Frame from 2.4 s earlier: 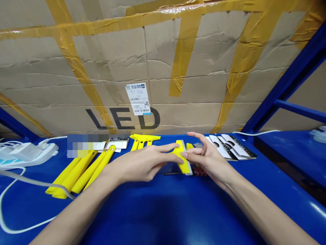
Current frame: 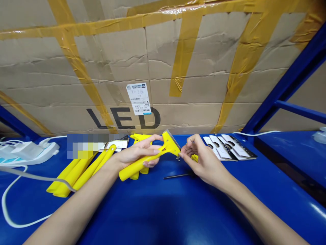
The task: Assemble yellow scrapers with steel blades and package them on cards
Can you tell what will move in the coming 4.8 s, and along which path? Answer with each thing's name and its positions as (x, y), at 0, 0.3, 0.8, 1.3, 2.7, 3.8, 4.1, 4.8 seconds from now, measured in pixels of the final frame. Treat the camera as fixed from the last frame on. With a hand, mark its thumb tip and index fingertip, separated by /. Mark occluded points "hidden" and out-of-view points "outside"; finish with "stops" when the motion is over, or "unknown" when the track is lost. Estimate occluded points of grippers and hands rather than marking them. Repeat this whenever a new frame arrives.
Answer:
small steel screw: (180, 154) (178, 155) (178, 155) (179, 155) (180, 152) (174, 146) stops
right hand: (181, 152)/(188, 149) (181, 155)/(185, 153) (179, 154)/(183, 148) (181, 156)/(179, 157) (181, 148)/(183, 140) (189, 164)/(182, 165) (190, 167)/(182, 165) (191, 164)/(182, 159)

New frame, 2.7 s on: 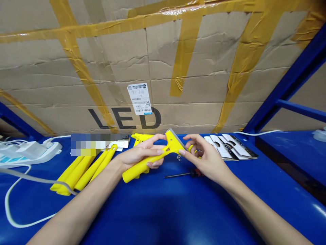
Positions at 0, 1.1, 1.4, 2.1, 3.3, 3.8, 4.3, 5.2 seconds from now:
yellow scraper with steel blade: (153, 158) (150, 154) (150, 154) (151, 155) (153, 159) (155, 163) (156, 163) (156, 165)
small steel screw: (180, 151) (174, 145) (174, 145) (175, 146) hidden hidden hidden hidden
small steel screw: hidden hidden hidden (183, 154) (182, 150) (182, 147) (182, 149) (179, 148)
left hand: (165, 152)/(167, 141) (161, 146)/(163, 137) (163, 147)/(163, 137) (163, 147)/(164, 138) (166, 151)/(167, 141) (170, 154)/(171, 145) (171, 156)/(172, 146) (173, 158)/(173, 148)
right hand: (181, 147)/(184, 139) (189, 164)/(182, 164) (190, 166)/(183, 164) (191, 163)/(183, 159) (182, 149)/(182, 149) (181, 147)/(182, 151) (179, 150)/(181, 150) (181, 148)/(180, 149)

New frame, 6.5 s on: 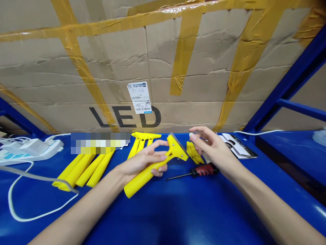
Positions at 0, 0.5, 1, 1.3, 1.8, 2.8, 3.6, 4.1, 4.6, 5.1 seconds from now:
yellow scraper with steel blade: (154, 168) (143, 171) (142, 170) (142, 170) (145, 174) (147, 176) (148, 179) (149, 181) stops
red and black screwdriver: (196, 172) (195, 173) (202, 148) (200, 155) (199, 154) (198, 149) stops
small steel screw: (182, 156) (168, 149) (166, 148) (165, 147) hidden hidden hidden hidden hidden hidden
small steel screw: (173, 144) (157, 141) (155, 140) (154, 140) hidden hidden hidden hidden hidden hidden
left hand: (169, 157)/(169, 146) (158, 153)/(153, 144) (157, 153)/(152, 143) (157, 153)/(152, 143) (161, 155)/(154, 146) (164, 156)/(152, 147) (165, 158)/(154, 148) (165, 160)/(155, 151) stops
right hand: (186, 136)/(187, 134) (199, 179)/(198, 173) (208, 156)/(201, 154) (205, 158)/(200, 157) (203, 158)/(203, 146) (210, 143)/(210, 142) (215, 140)/(218, 142) (215, 141)/(213, 141) (214, 142)/(214, 142) (211, 144)/(210, 141)

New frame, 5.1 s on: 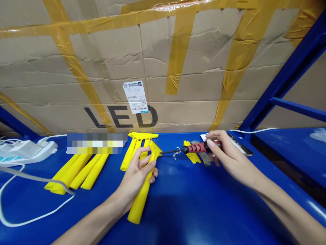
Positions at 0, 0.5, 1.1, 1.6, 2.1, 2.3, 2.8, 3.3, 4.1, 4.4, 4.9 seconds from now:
red and black screwdriver: (194, 148) (195, 147) (193, 147) (193, 148) (203, 145) (199, 146) (197, 147) (197, 146) (198, 145) (197, 146) (194, 146)
right hand: (207, 142)/(206, 139) (206, 142)/(206, 140) (204, 146)/(202, 139) (201, 147)/(199, 144) (206, 139)/(211, 140) (206, 143)/(210, 139) (204, 143)/(208, 140) (204, 145)/(208, 141) (211, 148)/(210, 137) (216, 140)/(212, 133) (209, 141)/(208, 138)

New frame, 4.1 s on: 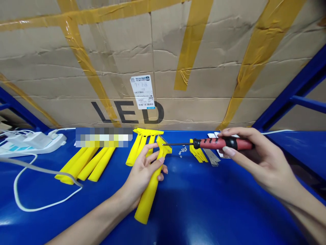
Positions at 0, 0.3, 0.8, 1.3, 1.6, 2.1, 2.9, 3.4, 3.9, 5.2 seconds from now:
yellow scraper with steel blade: (153, 180) (153, 179) (150, 176) (149, 173) (150, 174) (149, 174) (153, 178) (150, 175) stops
red and black screwdriver: (209, 144) (208, 144) (204, 144) (203, 144) (203, 145) (202, 142) (207, 145) (203, 143) stops
left hand: (172, 157)/(160, 147) (172, 156)/(160, 147) (169, 153)/(156, 145) (166, 151)/(154, 140) (166, 151)/(154, 140) (167, 153)/(155, 142) (170, 154)/(157, 143) (169, 155)/(156, 142) stops
right hand: (223, 147)/(222, 136) (229, 139)/(224, 132) (221, 140)/(219, 137) (221, 140)/(217, 135) (222, 138)/(218, 136) (219, 143)/(216, 136) (225, 138)/(221, 137) (221, 145)/(214, 135) (221, 142)/(215, 137) (219, 147)/(218, 133)

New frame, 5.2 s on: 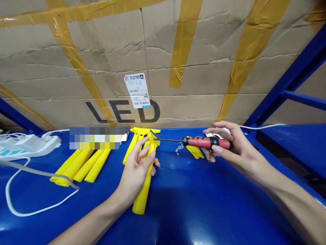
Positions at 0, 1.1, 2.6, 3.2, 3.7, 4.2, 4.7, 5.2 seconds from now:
yellow scraper with steel blade: (146, 174) (146, 175) (150, 178) (173, 166) (178, 164) (177, 165) (168, 153) (160, 137)
red and black screwdriver: (196, 142) (198, 144) (195, 157) (204, 167) stops
black and white packaging card: hidden hidden hidden (237, 137) (236, 139) (233, 129) (210, 138) (193, 147)
left hand: (163, 151)/(151, 139) (162, 151)/(153, 142) (168, 156)/(155, 143) (193, 146)/(176, 133) (196, 146)/(183, 135) (191, 142)/(186, 136) (160, 133)/(164, 129) (156, 132)/(155, 130)
right hand: (213, 143)/(212, 129) (204, 143)/(200, 141) (188, 160)/(189, 155) (229, 142)/(224, 139) (233, 146)/(230, 134) (235, 133)/(233, 123) (213, 133)/(204, 139) (193, 154)/(204, 150)

